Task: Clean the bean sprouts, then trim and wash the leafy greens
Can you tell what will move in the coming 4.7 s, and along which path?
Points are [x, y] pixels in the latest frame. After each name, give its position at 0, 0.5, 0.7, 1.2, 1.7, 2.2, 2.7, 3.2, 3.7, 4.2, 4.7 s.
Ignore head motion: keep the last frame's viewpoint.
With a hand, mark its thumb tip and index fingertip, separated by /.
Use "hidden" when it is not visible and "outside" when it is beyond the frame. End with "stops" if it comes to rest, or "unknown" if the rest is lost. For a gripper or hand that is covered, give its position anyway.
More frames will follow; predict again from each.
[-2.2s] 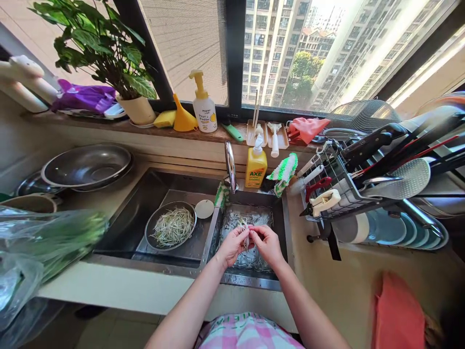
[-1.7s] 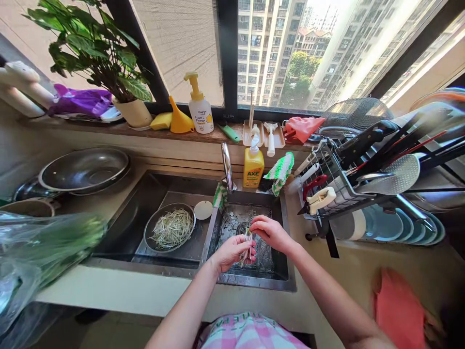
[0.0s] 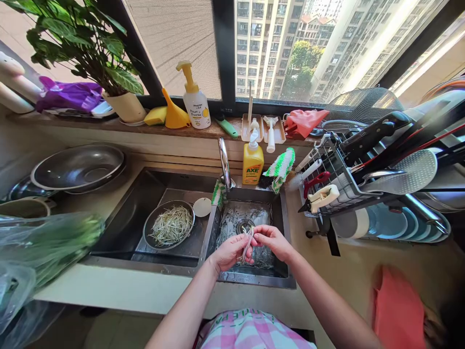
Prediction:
handful of white bean sprouts: [247, 241] [250, 246] [250, 242] [240, 234] [240, 231] [237, 234] [239, 230] stops
left hand: [249, 237]/[255, 246] [252, 238]/[255, 247] [254, 242]/[255, 248] [242, 228]/[248, 230] [235, 224]/[248, 225] [240, 228]/[241, 228] [238, 225]/[239, 225] [236, 224]/[237, 224] [241, 225]/[242, 225] [237, 221]/[237, 223] [243, 224]/[242, 225]
right hand: [255, 236]/[251, 235] [255, 236]/[257, 240] [255, 238]/[256, 240] [257, 229]/[256, 229] [244, 234]/[242, 232] [248, 228]/[250, 232] [245, 239]/[247, 242] [250, 233]/[253, 237] [248, 233]/[245, 234] [254, 230]/[255, 235] [249, 235]/[247, 236]

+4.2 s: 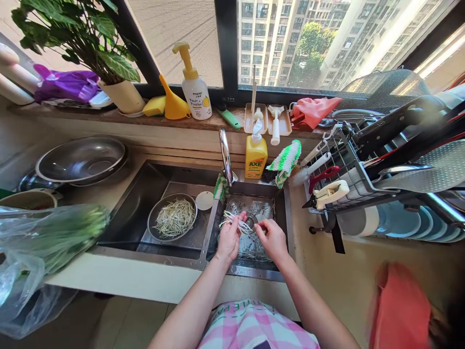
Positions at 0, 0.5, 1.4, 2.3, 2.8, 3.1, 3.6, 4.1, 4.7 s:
left hand: [239, 216]/[239, 217] [245, 220]/[244, 220] [240, 217]/[238, 219] [241, 218]/[241, 220] [238, 217]/[240, 218] [240, 219]/[242, 220] [245, 221]/[248, 220] [244, 219]/[245, 221] [240, 218]/[239, 219]
right hand: [256, 225]/[257, 230] [251, 230]/[249, 231] [256, 233]/[256, 236] [251, 234]/[250, 234] [257, 230]/[257, 230] [256, 229]/[257, 231] [254, 233]/[249, 231] [253, 233]/[252, 232] [258, 233]/[259, 237]

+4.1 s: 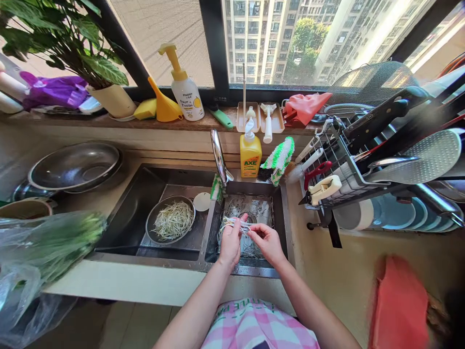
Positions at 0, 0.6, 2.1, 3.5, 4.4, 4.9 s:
handful of white bean sprouts: [238, 226] [235, 223] [236, 230] [218, 236] hidden hidden
left hand: [240, 219]/[241, 220] [236, 218]/[235, 218] [235, 224]/[241, 221] [226, 230]/[225, 233] [195, 225]/[199, 218] [248, 230]/[247, 222]
right hand: [250, 232]/[249, 231] [254, 232]/[256, 236] [244, 231]/[243, 232] [229, 241]/[226, 243] [258, 225]/[256, 224] [259, 202]/[257, 202]

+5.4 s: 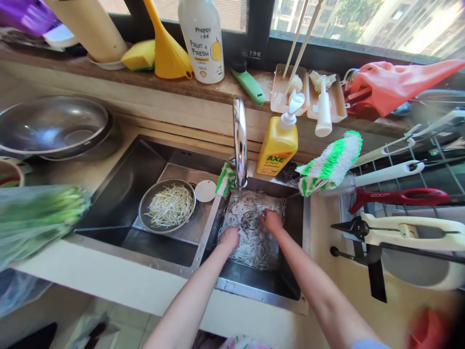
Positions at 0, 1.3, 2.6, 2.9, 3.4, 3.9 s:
handful of white bean sprouts: hidden hidden [241, 237] [249, 244] [242, 240] [242, 241]
left hand: [240, 236]/[241, 232] [237, 255]/[240, 250] [249, 240]/[250, 234] [256, 250]/[259, 241] [248, 237]/[247, 236] [249, 239]/[249, 238]

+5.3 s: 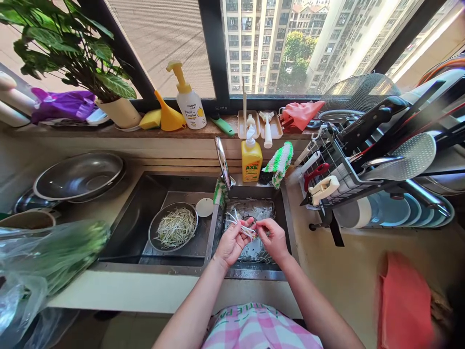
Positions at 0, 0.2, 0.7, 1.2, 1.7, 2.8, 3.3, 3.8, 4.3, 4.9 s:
handful of white bean sprouts: [241, 227] [240, 225] [243, 228] [244, 232] [244, 227] [243, 229] [242, 224] [251, 233] stops
left hand: [241, 223]/[244, 223] [240, 224]/[243, 223] [244, 225]/[248, 226] [243, 224]/[247, 226] [245, 224]/[249, 224] [246, 224]/[248, 226] [251, 228]/[252, 231] [260, 239]/[258, 241] [257, 244]/[257, 244] [253, 241]/[255, 242]
right hand: [258, 226]/[255, 226] [259, 228]/[259, 227] [249, 236]/[249, 236] [255, 233]/[258, 238] [250, 242]/[253, 240] [258, 243]/[258, 246] [259, 231]/[261, 232] [257, 223]/[259, 226] [259, 225]/[256, 226] [262, 220]/[263, 222]

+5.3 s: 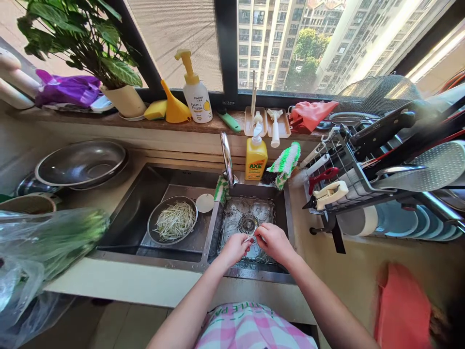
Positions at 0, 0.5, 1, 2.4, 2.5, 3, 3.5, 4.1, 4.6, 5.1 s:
handful of white bean sprouts: [251, 236] [248, 240] [250, 240] [238, 229] [236, 229] [239, 232] [242, 231] [238, 227] [241, 229] [237, 231]
left hand: [253, 243]/[253, 248] [248, 245]/[250, 253] [251, 244]/[253, 250] [235, 224]/[242, 221] [233, 222]/[240, 220] [234, 221]/[237, 222] [240, 225]/[243, 225] [242, 223]/[243, 223] [244, 223]/[246, 222] [234, 224]/[236, 223]
right hand: [258, 236]/[256, 239] [250, 240]/[249, 241] [254, 239]/[252, 240] [248, 233]/[244, 233] [249, 235]/[246, 235] [249, 240]/[246, 240] [260, 223]/[257, 219] [249, 237]/[243, 232] [249, 239]/[245, 239] [260, 236]/[259, 235]

